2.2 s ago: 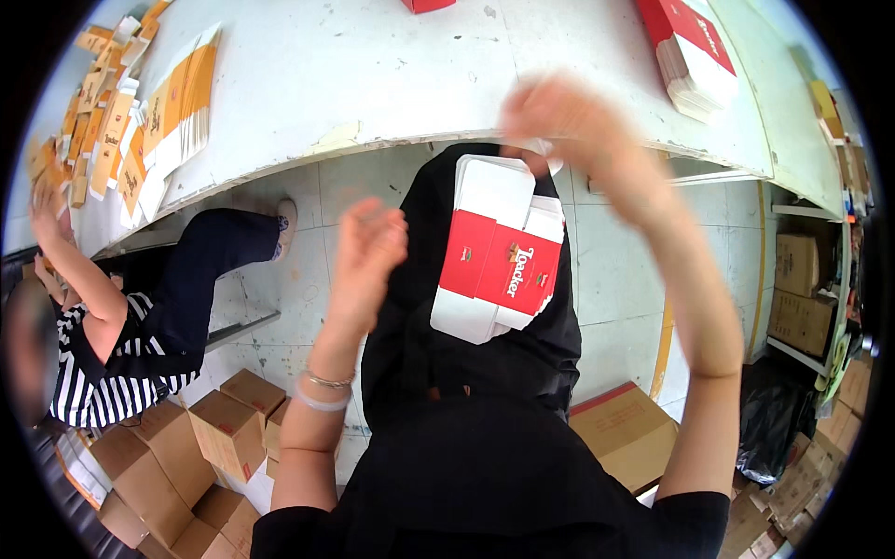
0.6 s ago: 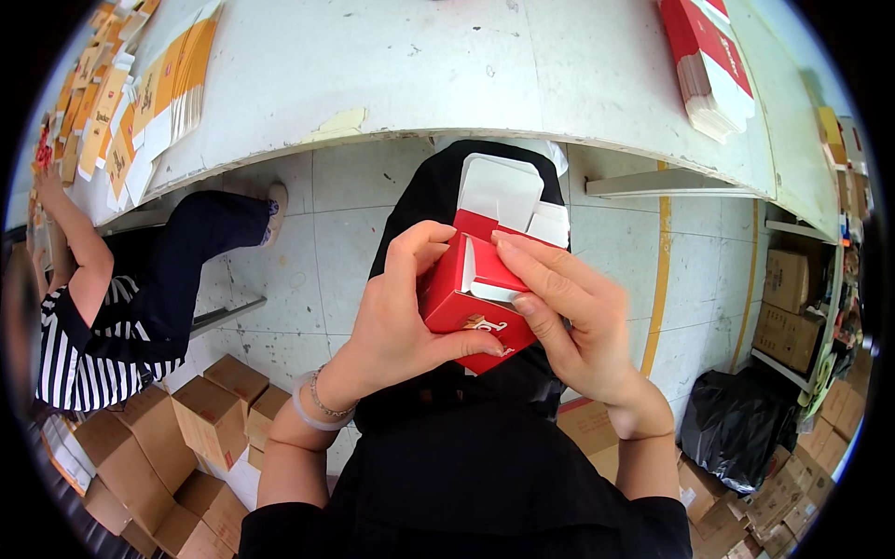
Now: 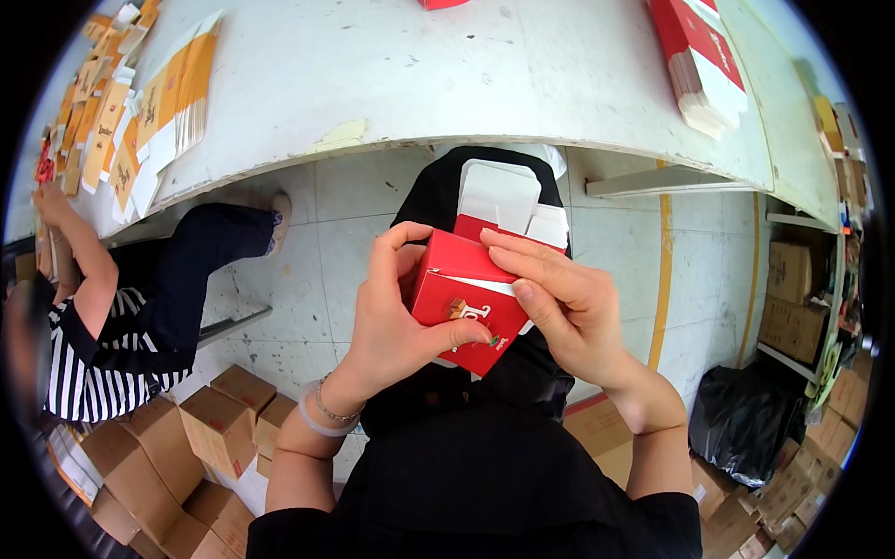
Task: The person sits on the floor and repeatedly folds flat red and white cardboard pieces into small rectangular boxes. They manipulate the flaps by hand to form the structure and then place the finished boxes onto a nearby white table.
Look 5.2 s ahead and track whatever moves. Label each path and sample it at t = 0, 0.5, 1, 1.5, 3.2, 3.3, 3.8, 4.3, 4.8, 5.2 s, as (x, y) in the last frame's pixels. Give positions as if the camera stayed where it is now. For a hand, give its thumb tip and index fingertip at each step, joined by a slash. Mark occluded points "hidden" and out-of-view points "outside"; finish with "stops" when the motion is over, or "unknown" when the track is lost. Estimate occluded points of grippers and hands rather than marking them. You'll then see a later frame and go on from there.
red and white carton: (503, 219) (503, 219) (490, 263) (504, 262) outside stops
red and white carton: hidden hidden hidden hidden (499, 264) (492, 266) (496, 256) (512, 270) (508, 298) (502, 313)
left hand: (492, 334)/(429, 233) (480, 317)/(429, 224) (476, 300)/(445, 235) (502, 325)/(462, 228) (428, 253)/(405, 208) (474, 301)/(442, 236) (459, 290)/(443, 238) (475, 273)/(458, 217) (512, 364)/(462, 232) (501, 367)/(470, 299)
right hand: (514, 288)/(492, 255) (511, 296)/(487, 260) (487, 262)/(511, 233) (481, 306)/(508, 278) (534, 206)/(543, 178) (498, 260)/(516, 243) (520, 284)/(523, 262) (498, 268)/(528, 256) (506, 324)/(533, 267) (653, 263)/(624, 186)

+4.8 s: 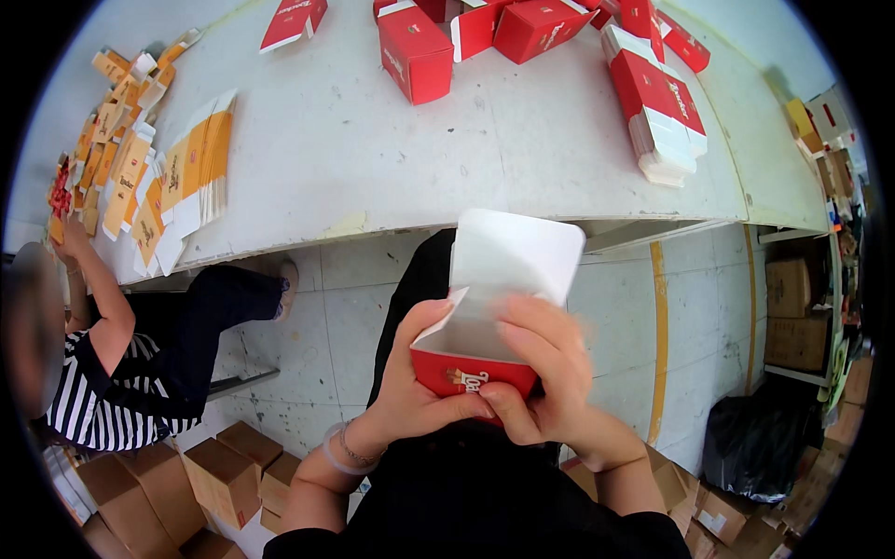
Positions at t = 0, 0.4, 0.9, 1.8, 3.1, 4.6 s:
red and white carton: (478, 356) (483, 370) (456, 352) hidden hidden hidden
red and white carton: hidden (482, 282) (482, 282) (481, 337) (468, 358) hidden
red and white carton: hidden hidden hidden (479, 262) (479, 262) (464, 339)
left hand: (494, 412)/(444, 306) (488, 416)/(456, 360) (487, 397)/(418, 282) (473, 383)/(440, 317) (487, 404)/(438, 302) (474, 380)/(416, 309)
right hand: (482, 377)/(497, 332) (598, 318)/(572, 257) (491, 362)/(468, 324) (484, 350)/(502, 337) (494, 360)/(476, 323) (467, 373)/(478, 357)

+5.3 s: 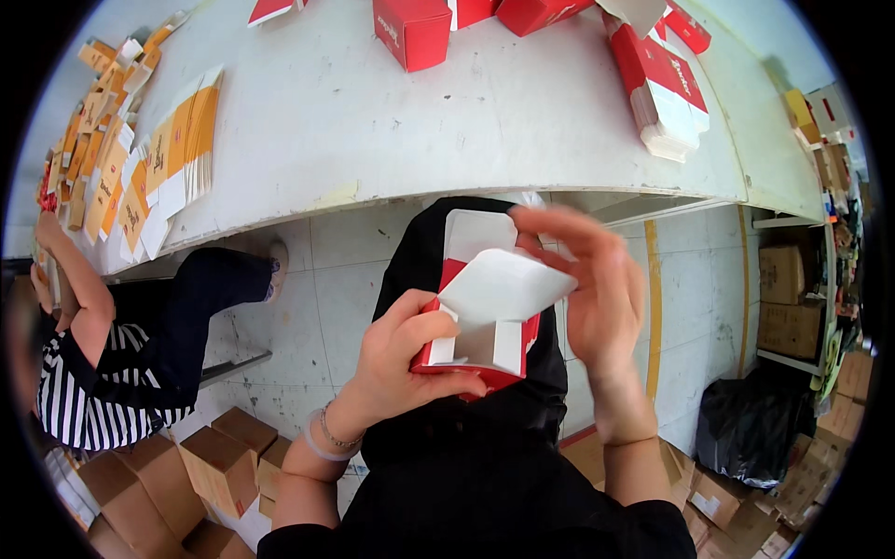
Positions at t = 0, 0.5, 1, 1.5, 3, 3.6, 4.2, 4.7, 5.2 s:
red and white carton: (475, 342) (459, 327) (458, 358) hidden hidden hidden hidden hidden hidden
red and white carton: (478, 240) (478, 240) (478, 240) (481, 305) (460, 329) (448, 336) (452, 338) hidden hidden
red and white carton: hidden hidden hidden hidden (486, 256) (486, 256) (486, 256) (486, 256) (481, 319)
left hand: (484, 387)/(455, 321) (486, 362)/(418, 258) (427, 358)/(392, 242) (437, 322)/(416, 274) (491, 382)/(405, 239) (444, 330)/(411, 255) (454, 327)/(422, 252) (375, 254)/(379, 237) (493, 363)/(445, 292)
right hand: (553, 270)/(536, 225) (483, 332)/(465, 285) (463, 343)/(423, 303) (488, 304)/(510, 280) (477, 338)/(460, 285) (477, 334)/(462, 286) (464, 350)/(440, 293) (623, 84)/(570, 67) (475, 326)/(499, 322)

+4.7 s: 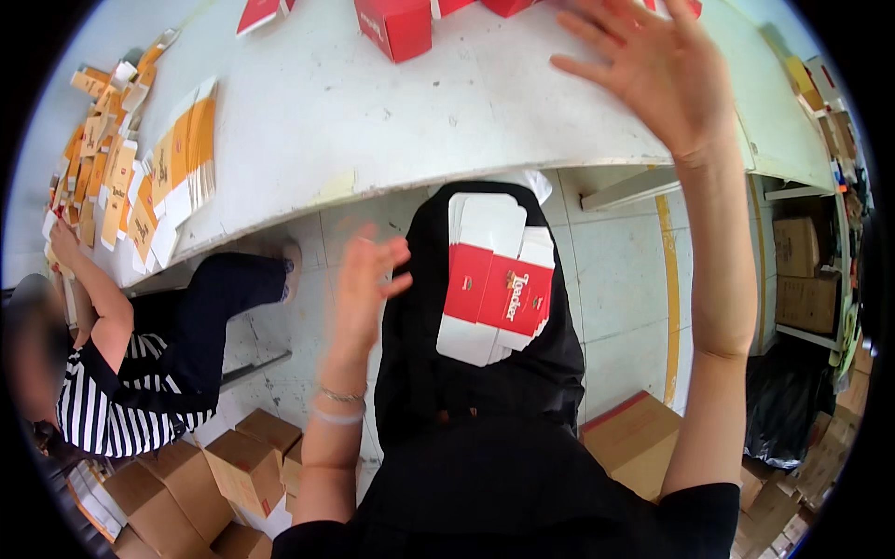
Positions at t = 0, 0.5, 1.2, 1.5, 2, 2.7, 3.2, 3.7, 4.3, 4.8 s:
red and white carton: (498, 289) (488, 303) (483, 331) (471, 302) (463, 293) hidden hidden hidden hidden hidden
red and white carton: hidden (487, 223) (487, 223) (487, 223) (487, 223) (497, 290) (451, 311) (490, 328) (461, 308) (604, 32)
left hand: (379, 245)/(384, 229) (504, 347)/(450, 278) (498, 357)/(460, 294) (498, 338)/(435, 245) (492, 323)/(424, 226) (474, 330)/(437, 272) (477, 342)/(404, 250) (502, 371)/(467, 292) (500, 360)/(422, 234) (349, 231)/(363, 202)
right hand: (605, 54)/(551, 43) (483, 310)/(507, 305) (502, 332)/(512, 302) (518, 276)/(478, 248) (475, 339)/(448, 267) (488, 294)/(509, 277) (483, 333)/(495, 268) (568, 243)/(552, 196) (467, 335)/(448, 273) (532, 194)/(505, 143)

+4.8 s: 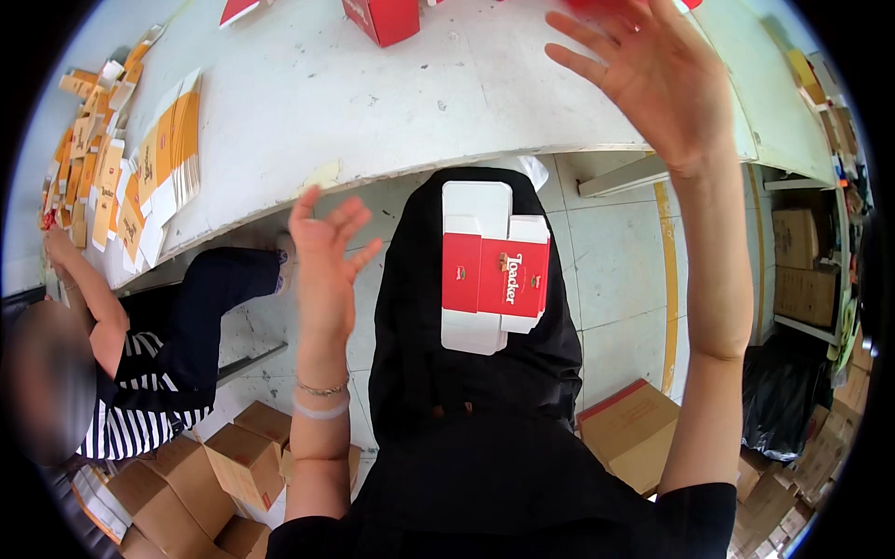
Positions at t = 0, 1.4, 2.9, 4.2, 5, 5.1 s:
red and white carton: (494, 274) (474, 317) hidden hidden hidden hidden
red and white carton: hidden (462, 210) (458, 288) (452, 312) hidden hidden
red and white carton: hidden hidden (474, 194) (474, 194) (481, 276) (470, 292)
left hand: (332, 225)/(348, 193) (489, 365)/(448, 294) (489, 342)/(419, 261) (475, 362)/(403, 248) (417, 302)/(387, 256) (455, 328)/(415, 270)
right hand: (524, 181)/(495, 126) (569, 220)/(509, 213) (444, 346)/(478, 336) (495, 311)/(464, 272) (487, 278)/(508, 254) (470, 299)/(494, 289)

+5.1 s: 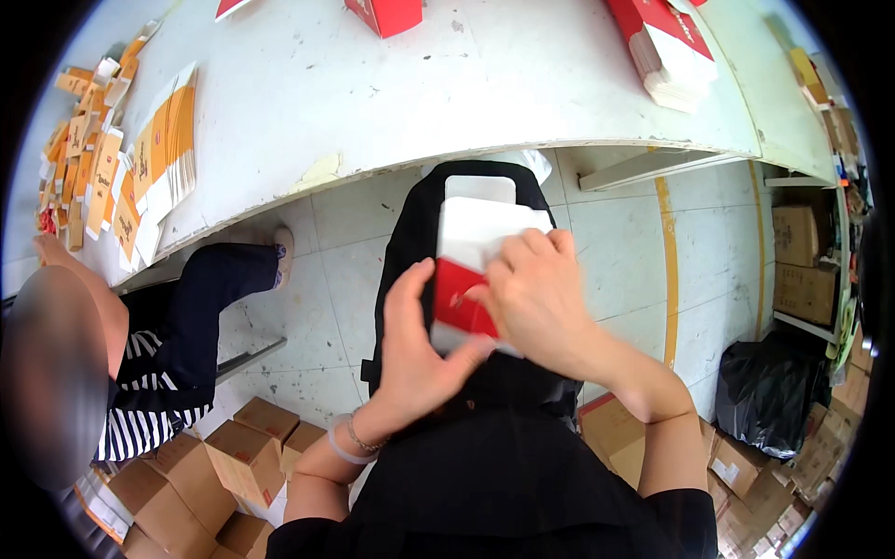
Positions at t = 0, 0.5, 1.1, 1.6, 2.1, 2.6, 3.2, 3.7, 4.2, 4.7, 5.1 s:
red and white carton: (478, 286) (466, 322) (457, 302) (462, 303) (453, 313) (585, 169) (702, 24) stops
red and white carton: (480, 189) (480, 189) (480, 189) (480, 189) (480, 189) (484, 266) (432, 301) (457, 288) (456, 293) hidden hidden
red and white carton: hidden hidden hidden hidden hidden hidden hidden (457, 179) (457, 179) (457, 179) (485, 277)
left hand: (460, 322)/(420, 263) (480, 379)/(423, 248) (494, 352)/(424, 237) (494, 338)/(425, 242) (480, 316)/(420, 239) (445, 294)/(420, 244) (474, 344)/(368, 230) (474, 345)/(423, 243) (488, 323)/(412, 220) (319, 252)/(286, 196) (460, 321)/(415, 259)
right hand: (476, 293)/(501, 283) (466, 375)/(476, 317) (490, 301)/(465, 249) (487, 284)/(458, 251) (462, 325)/(431, 270) (486, 267)/(502, 236) (458, 323)/(475, 243) (526, 188)/(476, 185) (477, 303)/(452, 243) outside (484, 279)/(504, 266)

